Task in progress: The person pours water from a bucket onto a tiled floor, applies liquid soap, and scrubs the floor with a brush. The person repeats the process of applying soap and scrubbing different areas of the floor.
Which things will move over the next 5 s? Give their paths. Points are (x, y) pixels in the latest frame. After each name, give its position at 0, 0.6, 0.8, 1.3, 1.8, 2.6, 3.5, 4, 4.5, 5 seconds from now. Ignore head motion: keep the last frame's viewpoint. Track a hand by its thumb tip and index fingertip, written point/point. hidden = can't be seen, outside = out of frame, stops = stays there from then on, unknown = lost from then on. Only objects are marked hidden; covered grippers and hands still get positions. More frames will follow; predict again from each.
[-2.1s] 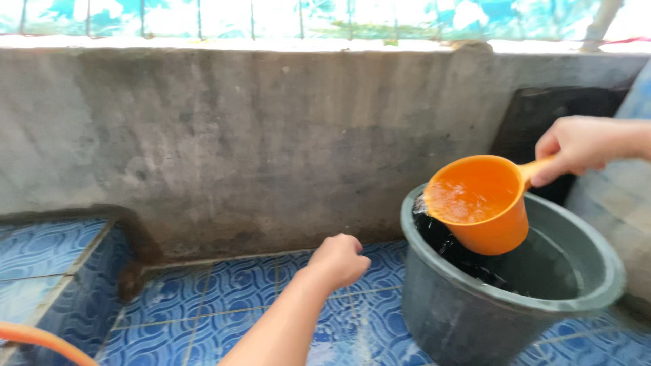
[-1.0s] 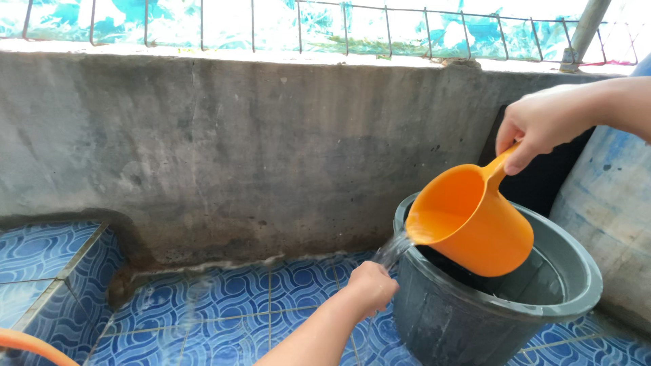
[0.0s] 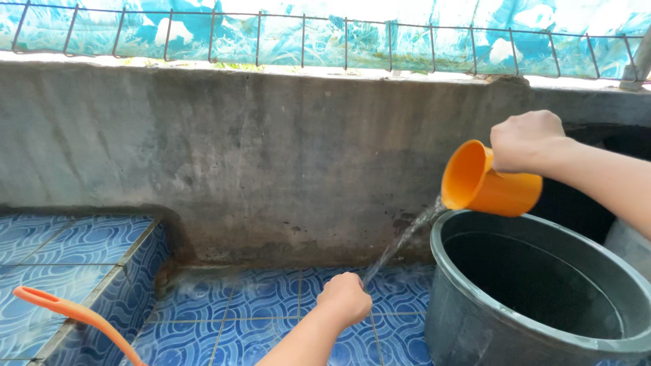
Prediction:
orange plastic water dipper: (490, 183) (505, 278) hidden hidden hidden hidden hidden hidden hidden hidden
orange long-handled scrub brush: (104, 325) (104, 325) (104, 325) (104, 325) (130, 309) (301, 297) (305, 301) (303, 331) (304, 353) (306, 355)
white soap bottle with purple pump: hidden outside outside outside outside outside outside (222, 346) (228, 344) (228, 346)
left hand: (357, 301)/(359, 294) (296, 286)/(295, 273) (233, 294)/(233, 283) (93, 296)/(46, 303) (99, 269)/(92, 276) (291, 352)/(297, 316) (188, 333)/(181, 337) (215, 299)/(214, 309) (215, 297)/(218, 305) (216, 298)/(211, 305)
right hand: (504, 158)/(512, 154) (437, 194)/(456, 199) (388, 214)/(373, 190) (299, 286)/(303, 253) (275, 288)/(284, 275) (297, 301)/(293, 309) (315, 309)/(308, 308) (313, 340)/(306, 347) (312, 362)/outside (319, 365)/outside

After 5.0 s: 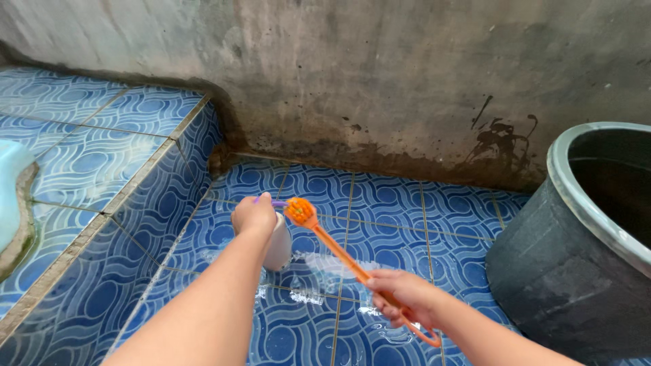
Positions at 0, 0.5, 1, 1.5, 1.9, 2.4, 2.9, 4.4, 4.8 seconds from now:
orange long-handled scrub brush: (355, 268) (445, 239) (409, 238) (356, 240) (349, 279) (383, 307) (369, 349) (403, 287) (397, 276)
white soap bottle with purple pump: (277, 242) (232, 258) (112, 326) (109, 354) stops
left hand: (266, 193)/(259, 199) (219, 209)/(208, 211) (98, 282)/(96, 274) (63, 293)/(69, 282) (181, 232)/(173, 211) (253, 235)/(249, 211) (254, 253)/(253, 226) (236, 267)/(242, 234) (237, 268)/(240, 237)
right hand: (372, 281)/(359, 280) (442, 243)/(440, 232) (414, 250)/(407, 238) (352, 246)/(343, 231) (363, 292)/(333, 279) (407, 327)/(385, 309) (407, 358)/(372, 336) (427, 318)/(397, 291) (419, 307)/(394, 283)

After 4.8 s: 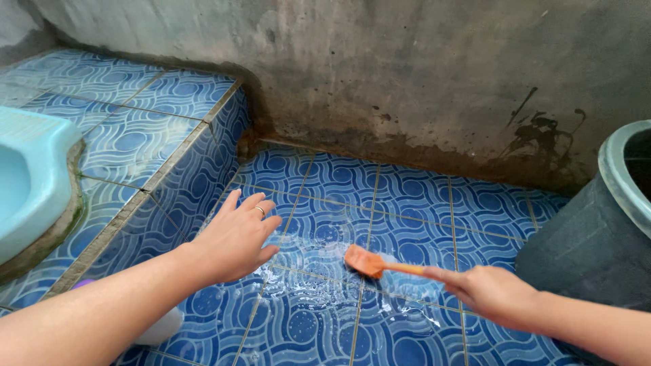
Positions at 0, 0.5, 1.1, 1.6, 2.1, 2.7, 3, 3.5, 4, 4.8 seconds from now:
orange long-handled scrub brush: (425, 271) (407, 327) (396, 296) (398, 267) (355, 254) (357, 244) (360, 269) (392, 269) (412, 273) (434, 342)
left hand: (273, 251)/(276, 221) (275, 254)/(280, 222) (275, 254)/(281, 223) (239, 250)/(241, 219) (220, 256)/(223, 226) (227, 258)/(229, 228) (229, 257)/(232, 229) (243, 254)/(244, 228) (266, 248)/(269, 224) (316, 243)/(321, 219)
right hand: (450, 303)/(424, 277) (449, 333)/(409, 310) (424, 313)/(391, 292) (423, 284)/(395, 265) (380, 269)/(355, 254) (368, 267)/(350, 248) (381, 285)/(355, 268) (416, 287)/(389, 267) (435, 291)/(405, 266) (480, 359)/(437, 336)

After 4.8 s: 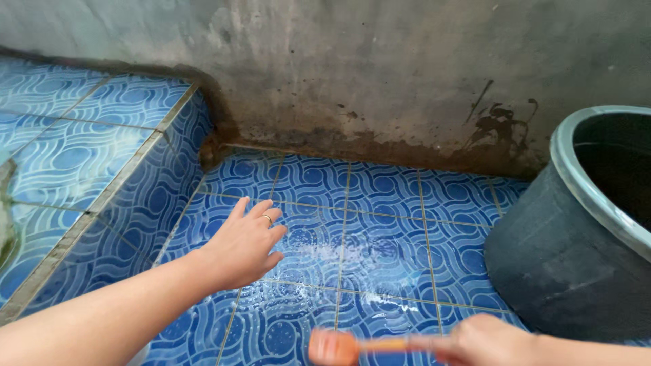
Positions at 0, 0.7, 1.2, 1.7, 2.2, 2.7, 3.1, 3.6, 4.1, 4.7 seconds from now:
orange long-handled scrub brush: (407, 345) (425, 297) (462, 331) (511, 335) (522, 346) (526, 343) (507, 281) (515, 306) (512, 315) (532, 350)
left hand: (278, 258)/(282, 230) (281, 260)/(284, 234) (272, 262)/(275, 235) (340, 248)/(342, 222) (329, 253)/(334, 229) (336, 251)/(338, 230) (339, 253)/(341, 232) (337, 253)/(340, 231) (338, 256)/(344, 234) (332, 256)/(335, 235)
right hand: (452, 358)/(410, 338) (461, 315)/(430, 292) (501, 350)/(462, 325) (552, 355)/(506, 330) (571, 365)/(517, 336) (574, 365)/(524, 337) (530, 308)/(504, 287) (548, 332)/(514, 309) (548, 348)/(508, 319) outside/(531, 343)

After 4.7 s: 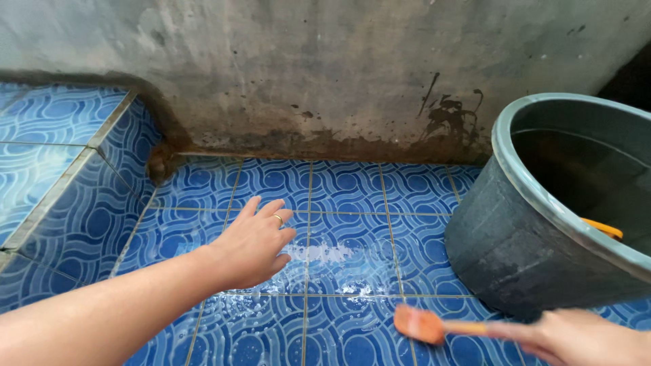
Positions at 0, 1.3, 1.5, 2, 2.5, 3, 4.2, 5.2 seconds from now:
orange long-handled scrub brush: (487, 329) (389, 290) (419, 223) (407, 228) (393, 230) (391, 235) (397, 218) (380, 222)
left hand: (283, 262)/(287, 239) (256, 261)/(258, 240) (255, 262)/(254, 241) (231, 261)/(228, 242) (227, 263)/(226, 242) (227, 259)/(225, 240) (236, 260)/(235, 238) (226, 260)/(225, 240)
right hand: (529, 346)/(487, 323) (418, 306)/(391, 286) (424, 237)/(412, 217) (412, 241)/(401, 221) (395, 246)/(384, 221) (397, 252)/(387, 229) (395, 222)/(388, 210) (386, 233)/(378, 219)

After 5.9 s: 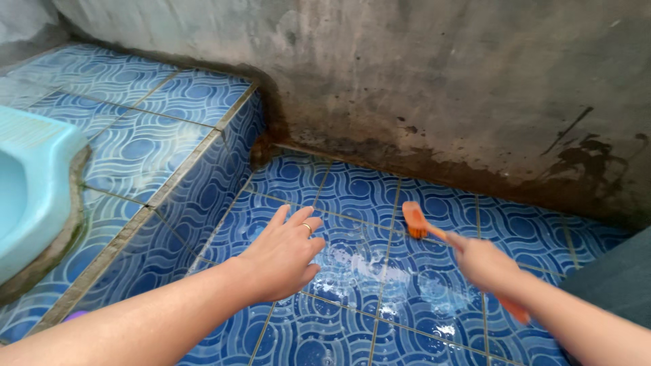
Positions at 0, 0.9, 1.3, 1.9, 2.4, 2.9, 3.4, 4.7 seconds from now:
orange long-handled scrub brush: (454, 241) (427, 279) (430, 258) (440, 263) (437, 240) (439, 238) (443, 266) (444, 264)
left hand: (313, 272)/(313, 252) (296, 272)/(295, 252) (303, 269)/(302, 250) (339, 263)/(335, 219) (338, 263)/(332, 221) (342, 264)/(336, 222) (343, 266)/(336, 224) (347, 270)/(340, 229)
right hand: (457, 251)/(445, 234) (438, 296)/(421, 271) (438, 273)/(423, 249) (451, 279)/(435, 254) (447, 254)/(431, 230) (446, 251)/(431, 230) (456, 282)/(435, 255) (465, 283)/(436, 254)

